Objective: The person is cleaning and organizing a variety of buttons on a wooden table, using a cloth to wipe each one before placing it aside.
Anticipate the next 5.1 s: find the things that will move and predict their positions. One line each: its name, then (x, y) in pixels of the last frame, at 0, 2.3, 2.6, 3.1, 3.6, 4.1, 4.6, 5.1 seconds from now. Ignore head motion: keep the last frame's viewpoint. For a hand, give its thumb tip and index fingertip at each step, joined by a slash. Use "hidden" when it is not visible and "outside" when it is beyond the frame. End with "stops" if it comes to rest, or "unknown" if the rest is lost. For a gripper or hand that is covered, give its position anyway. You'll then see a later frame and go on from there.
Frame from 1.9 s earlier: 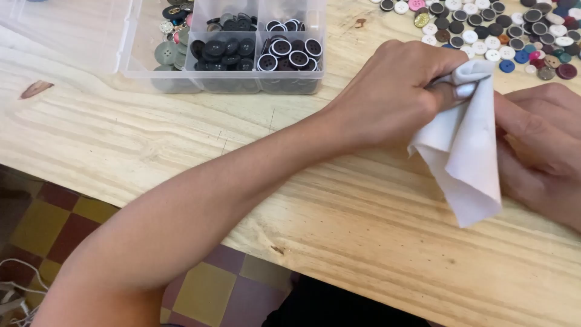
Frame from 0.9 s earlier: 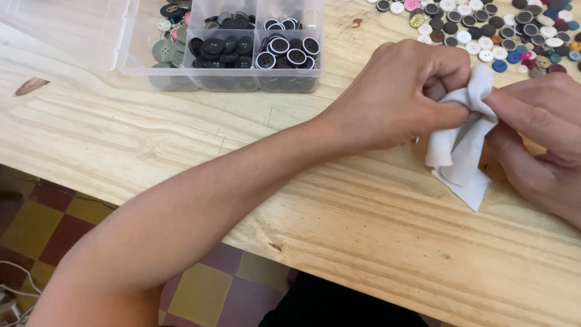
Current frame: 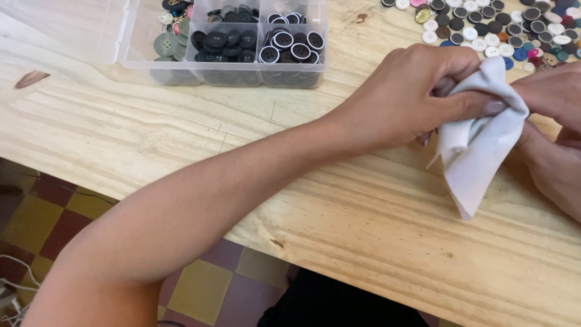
white cloth: (479, 138) (499, 134) outside (493, 151) (478, 107) (463, 107) (511, 93) (516, 96)
black button: hidden hidden hidden (561, 105) (580, 152) outside (525, 130) outside
left hand: (501, 104)/(462, 109) (496, 39)/(531, 150) (563, 142)/(523, 114) (522, 141)/(495, 116) (456, 51)/(496, 43) (484, 22)/(492, 13) (532, 35)/outside outside
right hand: (480, 110)/(469, 112) (578, 191)/(562, 165) unknown

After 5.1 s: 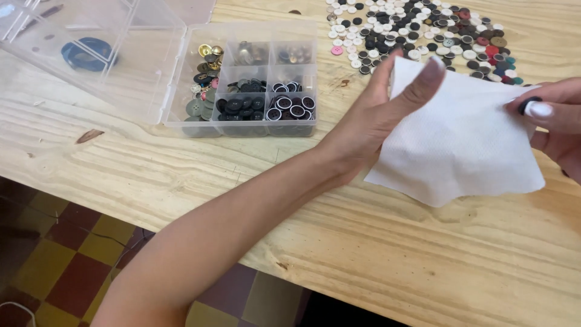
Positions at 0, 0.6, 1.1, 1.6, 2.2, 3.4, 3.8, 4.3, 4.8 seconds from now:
white cloth: (458, 141) (474, 136) (475, 149) (430, 147) (417, 181) (408, 190) (406, 197) (406, 198) (402, 191)
black button: (528, 105) (557, 101) (540, 123) (523, 123) (473, 147) hidden hidden hidden hidden
left hand: (423, 72)/(397, 48) (448, 111)/(424, 132) (453, 118)/(429, 129) (438, 126)/(439, 124) (443, 136)/(461, 137) (445, 147)/(435, 154) (445, 154)/(433, 161) (448, 155)/(431, 162) (439, 156)/(427, 164)
right hand: (532, 110)/(513, 104) (537, 99)/(512, 101) (537, 128)/(518, 117) (521, 129)/(516, 90) (476, 158)/(488, 142) (455, 162)/(465, 133) (453, 169)/(465, 143) (444, 171)/(466, 140) (464, 160)/(459, 145)

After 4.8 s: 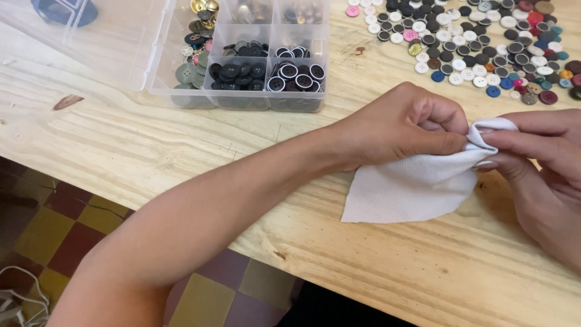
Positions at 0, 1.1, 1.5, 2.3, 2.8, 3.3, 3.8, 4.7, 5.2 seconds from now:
white cloth: (419, 182) (427, 177) (428, 176) (427, 179) (425, 180) (422, 179) (428, 180) (429, 179) (431, 173)
left hand: (471, 145)/(454, 153) (471, 143)/(471, 151) (470, 142)/(469, 148) (470, 141)/(474, 152) (469, 142)/(473, 152) (465, 141)/(471, 146) (474, 143)/(479, 145) (470, 142)/(473, 147) (482, 115)/(481, 170)
right hand: (494, 149)/(490, 132) (482, 152)/(502, 140) (480, 150)/(502, 137) (471, 150)/(504, 134) (472, 146)/(483, 140) (503, 132)/(496, 134) (483, 149)/(496, 124) (485, 147)/(495, 140) (503, 146)/(507, 134)

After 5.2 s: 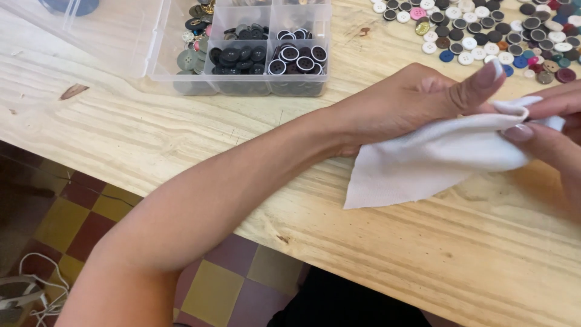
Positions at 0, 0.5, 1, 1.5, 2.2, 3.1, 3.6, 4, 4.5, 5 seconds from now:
white cloth: (440, 156) (441, 181) (426, 183) (429, 183) (431, 182) (429, 181) (425, 181) (419, 182) stops
black button: hidden hidden (465, 158) (471, 153) (473, 152) (461, 149) (454, 147) (444, 151) stops
left hand: (493, 86)/(493, 150) (465, 141)/(450, 139) (450, 137)/(445, 128) (450, 135)/(447, 127) (458, 140)/(461, 111) (455, 138)/(453, 119) (457, 136)/(454, 120) (455, 132)/(454, 120) stops

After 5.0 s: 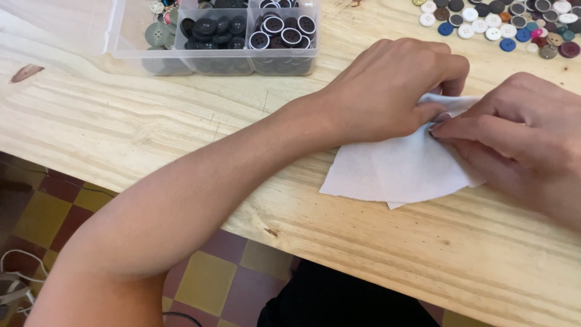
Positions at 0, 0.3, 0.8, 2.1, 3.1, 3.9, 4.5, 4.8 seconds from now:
black button: (433, 130) hidden hidden hidden hidden hidden hidden (461, 117)
right hand: (447, 134)/(438, 127) (476, 122)/(452, 129) (479, 128)/(447, 122) (459, 111)/(454, 119) (456, 129)/(442, 131) (480, 118)/(460, 116) (482, 119)/(448, 121) (464, 116)/(468, 110)

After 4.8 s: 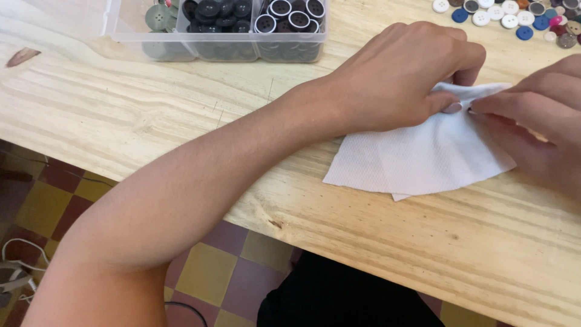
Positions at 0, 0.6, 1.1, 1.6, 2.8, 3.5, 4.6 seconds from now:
right hand: (473, 109)/(478, 103) (483, 104)/(466, 98) (472, 117)/(467, 103) (467, 101)/(474, 97) (521, 94)/(491, 103) (510, 88)/(492, 105) (525, 89)/(491, 102)

